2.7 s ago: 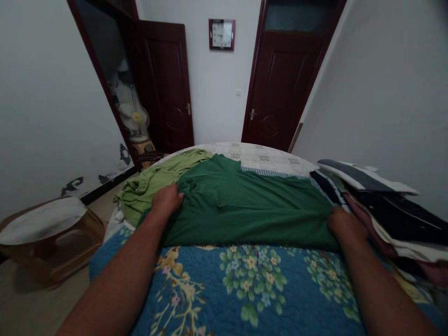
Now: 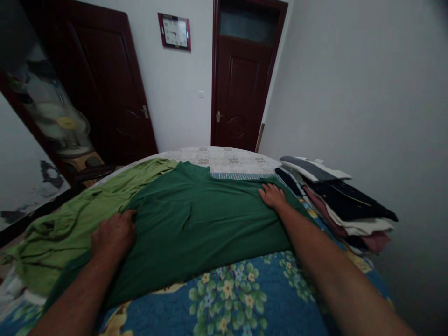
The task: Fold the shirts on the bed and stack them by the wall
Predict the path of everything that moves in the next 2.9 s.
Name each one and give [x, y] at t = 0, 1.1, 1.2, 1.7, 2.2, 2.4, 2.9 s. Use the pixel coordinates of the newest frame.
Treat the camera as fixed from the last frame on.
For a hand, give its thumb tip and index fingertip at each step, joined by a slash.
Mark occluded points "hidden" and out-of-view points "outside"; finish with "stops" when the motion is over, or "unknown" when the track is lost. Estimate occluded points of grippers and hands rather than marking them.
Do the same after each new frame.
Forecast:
dark green T-shirt: [206, 222] [206, 222] [206, 222] [199, 227] [180, 235] [192, 237] [206, 234]
left hand: [132, 221]/[134, 213] [189, 217]/[191, 213] [187, 215]/[189, 212] [155, 203]/[151, 198] [145, 197]/[156, 199] [161, 198]/[165, 197] [178, 211]/[168, 207]
right hand: [259, 190]/[262, 185] [232, 184]/[230, 178] [220, 179]/[219, 173] [204, 179]/[204, 172] [186, 212]/[177, 213] [187, 243]/[182, 246] [184, 244]/[175, 243]

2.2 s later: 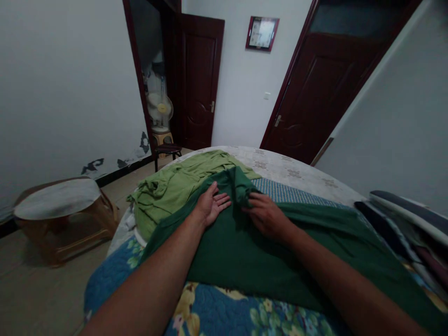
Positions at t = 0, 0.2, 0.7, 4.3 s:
dark green T-shirt: [270, 245] [276, 251] [287, 253] hidden
left hand: [216, 183]/[220, 187] [232, 190]/[231, 189] [245, 209]/[233, 200] unknown
right hand: [251, 213]/[242, 210] [248, 246]/[242, 246] [245, 245]/[235, 239] unknown

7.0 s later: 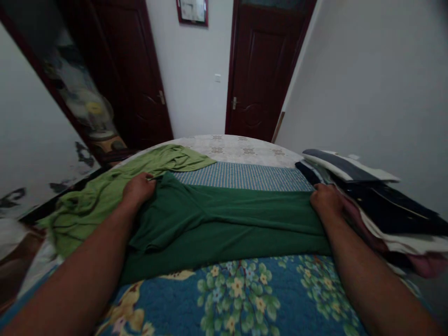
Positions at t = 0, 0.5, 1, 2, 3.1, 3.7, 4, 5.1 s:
dark green T-shirt: [227, 224] [225, 225] [221, 233] [224, 228] [225, 227] [216, 223] stops
left hand: [154, 182]/[150, 180] [158, 204]/[155, 208] [156, 216]/[157, 196] [152, 196]/[148, 183] [152, 196]/[149, 179] [188, 209]/[183, 190] [186, 208]/[176, 190] [156, 275]/[164, 259]
right hand: [315, 191]/[313, 187] [295, 188]/[292, 184] [161, 260]/[161, 238] [201, 252]/[192, 252] [200, 264]/[191, 259] [222, 206]/[229, 194] [264, 201]/[272, 192] [242, 238]/[235, 222]

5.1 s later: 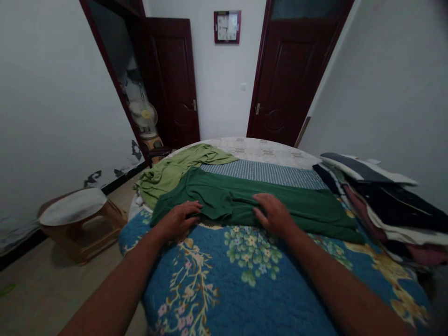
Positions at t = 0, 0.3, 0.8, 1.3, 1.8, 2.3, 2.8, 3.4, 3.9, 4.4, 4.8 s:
left hand: [200, 221]/[204, 215] [194, 204]/[196, 208] [195, 221]/[199, 217] [191, 214]/[193, 215] [202, 191]/[200, 181] [196, 189]/[197, 183] [227, 199]/[222, 185] [226, 197]/[216, 183] [217, 192]/[206, 182] [212, 187]/[201, 179] [215, 179]/[205, 173]
right hand: [257, 209]/[253, 198] [228, 217]/[224, 207] [237, 222]/[232, 220] [233, 216]/[229, 215] [235, 195]/[235, 189] [235, 199]/[235, 192] [230, 200]/[236, 190] [275, 202]/[282, 193] [322, 210]/[332, 206] unknown

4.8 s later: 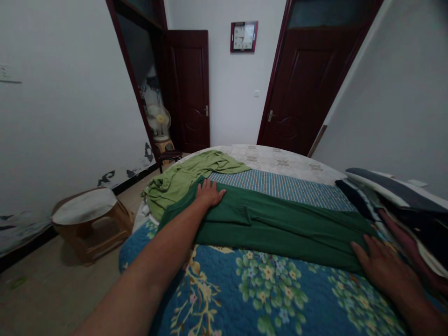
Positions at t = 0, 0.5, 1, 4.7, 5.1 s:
dark green T-shirt: [260, 220] [260, 220] [260, 220] [258, 217] [248, 215]
left hand: [226, 189]/[215, 181] [222, 184]/[209, 178] [228, 192]/[220, 183] [234, 202]/[230, 200] [233, 202]/[230, 201]
right hand: [355, 249]/[354, 225] [359, 240]/[369, 235] [357, 237]/[369, 233] [369, 226]/[375, 212] unknown

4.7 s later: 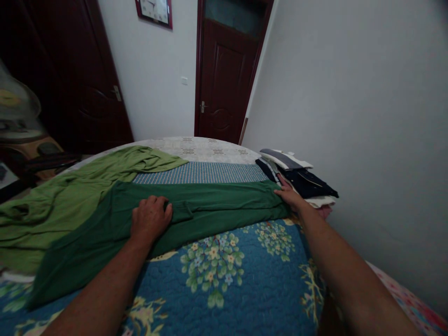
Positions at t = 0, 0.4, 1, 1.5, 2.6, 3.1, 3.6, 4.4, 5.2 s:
dark green T-shirt: [199, 210] [190, 212] [175, 216] [175, 219] [174, 213] [176, 210] [176, 211] [171, 213] [172, 217]
left hand: [170, 204]/[166, 203] [170, 205]/[166, 204] [170, 205]/[167, 204] [170, 205]/[168, 201] [226, 209]/[224, 203] [232, 216]/[234, 217] [231, 214]/[232, 215] [212, 185]/[212, 178] [227, 218]/[225, 202]

